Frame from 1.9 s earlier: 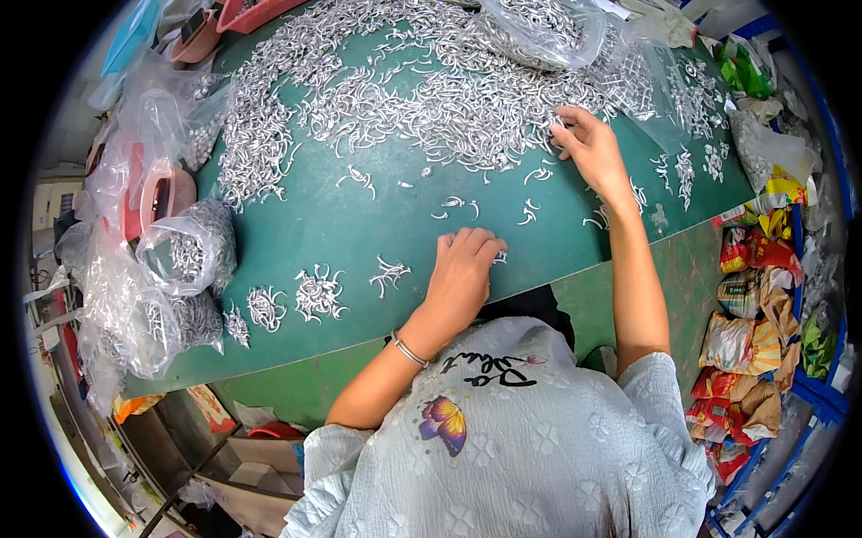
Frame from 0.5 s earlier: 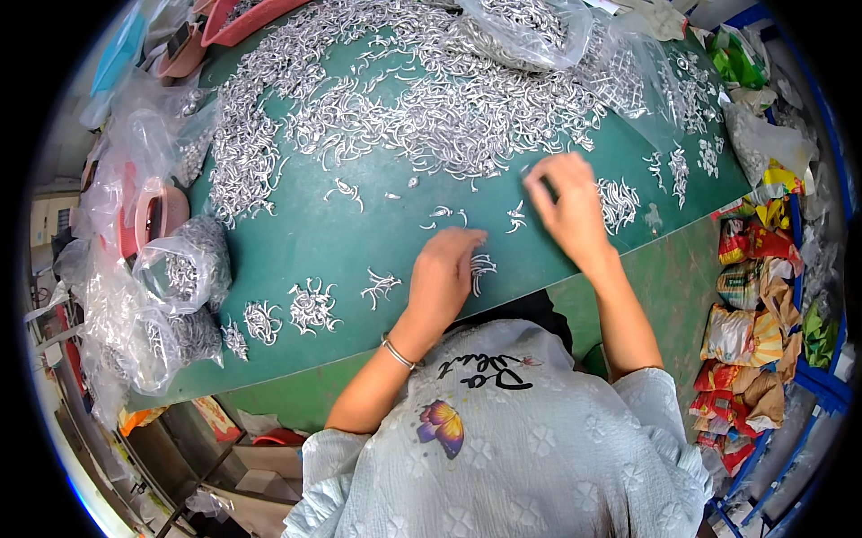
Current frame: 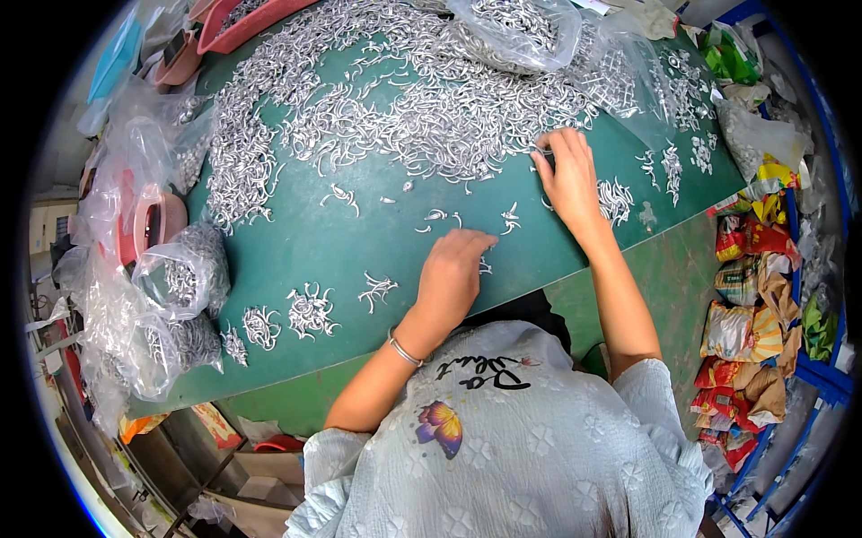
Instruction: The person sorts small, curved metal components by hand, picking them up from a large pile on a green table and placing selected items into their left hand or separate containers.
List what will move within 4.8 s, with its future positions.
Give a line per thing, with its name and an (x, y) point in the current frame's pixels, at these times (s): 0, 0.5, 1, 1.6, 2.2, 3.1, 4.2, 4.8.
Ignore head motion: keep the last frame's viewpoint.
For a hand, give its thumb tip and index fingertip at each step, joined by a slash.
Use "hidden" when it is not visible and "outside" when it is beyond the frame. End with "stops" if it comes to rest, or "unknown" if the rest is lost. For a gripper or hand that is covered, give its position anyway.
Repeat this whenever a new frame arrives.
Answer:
small bunch of curved metal pieces: hidden (465, 240) (473, 232) (478, 229) (476, 256) (478, 252) (405, 224) (440, 250)
curved silver metal piece: hidden hidden hidden hidden hidden hidden (521, 116) (467, 192)
left hand: (473, 253)/(490, 241) (456, 238)/(469, 223) (475, 231)/(485, 216) (480, 227)/(486, 217) (478, 222)/(494, 215) (476, 226)/(495, 217) (397, 205)/(405, 184) (434, 224)/(446, 208)
right hand: (537, 156)/(543, 149) (549, 161)/(553, 148) (545, 168)/(554, 161) (546, 178)/(553, 176) (532, 161)/(538, 158) (523, 166)/(530, 162) (525, 123)/(527, 109) (473, 205)/(479, 198)

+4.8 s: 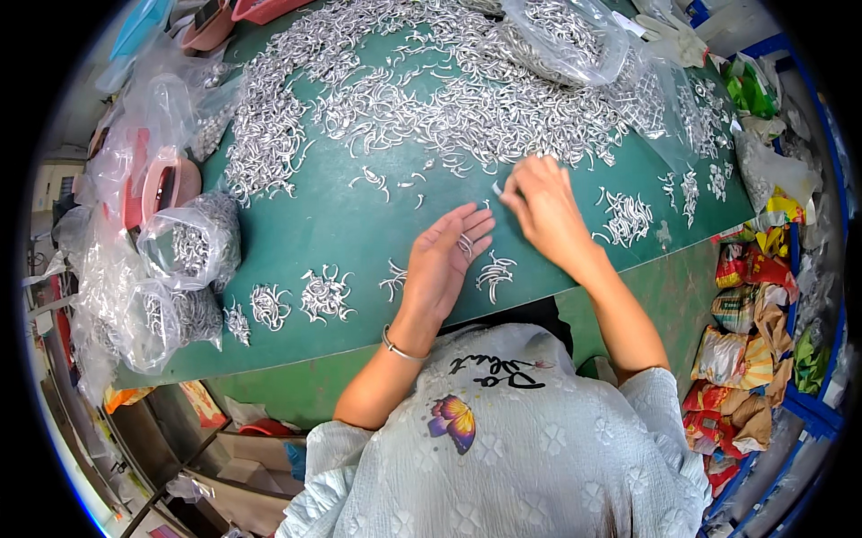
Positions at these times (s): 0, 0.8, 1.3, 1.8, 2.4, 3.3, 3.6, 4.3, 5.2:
small bunch of curved metal pieces: (465, 243) (456, 236) hidden hidden hidden (485, 231) (478, 230) (479, 230) (459, 240)
curved silver metal piece: hidden hidden hidden hidden (525, 183) (499, 213) hidden hidden hidden
left hand: (463, 217)/(474, 203) (463, 221)/(471, 202) (495, 236)/(491, 227) (494, 229)/(490, 215) (499, 249)/(501, 242) (474, 199)/(499, 199) (466, 198)/(499, 201) (439, 187)/(495, 193) (458, 209)/(482, 211)
right hand: (502, 203)/(508, 196) (513, 192)/(518, 179) (509, 156)/(518, 151) (512, 139)/(525, 137) (523, 179)/(523, 180) (503, 215)/(507, 214) (512, 166)/(522, 165) (506, 166)/(505, 155) (518, 151)/(524, 144)

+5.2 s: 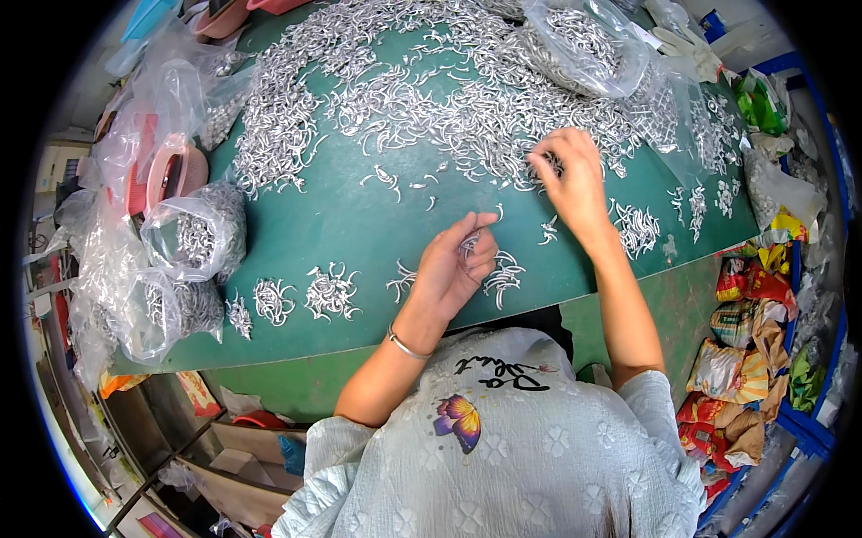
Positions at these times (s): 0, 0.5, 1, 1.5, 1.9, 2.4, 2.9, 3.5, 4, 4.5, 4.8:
small bunch of curved metal pieces: (469, 245) (472, 247) (468, 250) (465, 252) (462, 255) (460, 258) (456, 255) (449, 254) (461, 255) (472, 252) (463, 266)
left hand: (469, 214)/(493, 217) (476, 218)/(496, 221) (491, 212)/(509, 209) (488, 210)/(504, 210) (464, 225)/(483, 226) (461, 227)/(480, 228) (456, 225)/(478, 226) (450, 223)/(470, 224) (463, 226)/(482, 226) (460, 220)/(483, 217) (465, 228)/(481, 224)
right hand: (532, 159)/(538, 153) (506, 171)/(516, 166) (541, 166)/(541, 154) (551, 183)/(549, 179) (551, 214)/(548, 206) (531, 204)/(536, 194) (517, 246)/(523, 238) (552, 149)/(550, 136) (493, 159)/(502, 155) (489, 225)/(490, 214) (488, 182)/(492, 165)

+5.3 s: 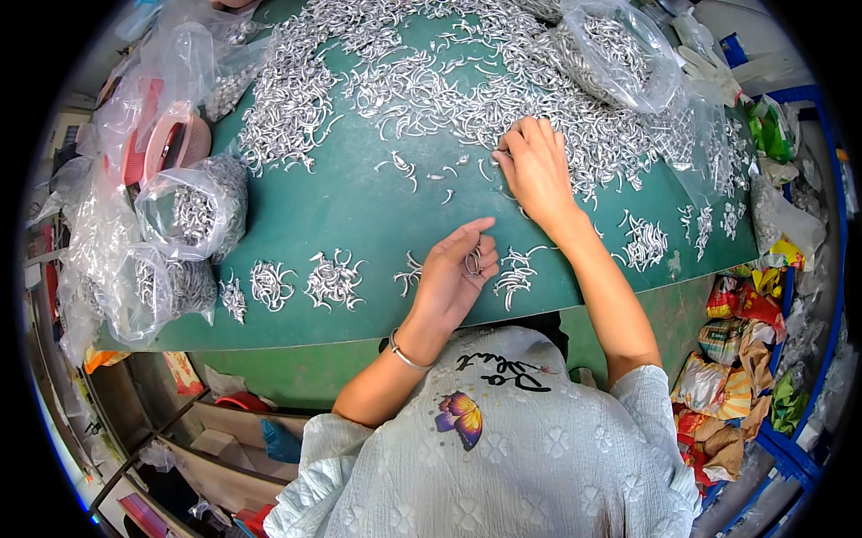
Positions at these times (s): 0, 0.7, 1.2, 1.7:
left hand: (476, 230)/(490, 220) (467, 222)/(487, 210) (459, 231)/(484, 225) (465, 237)/(484, 225)
right hand: (498, 157)/(505, 145) (497, 185)/(506, 179) (504, 199)/(513, 194) (485, 149)/(494, 142)

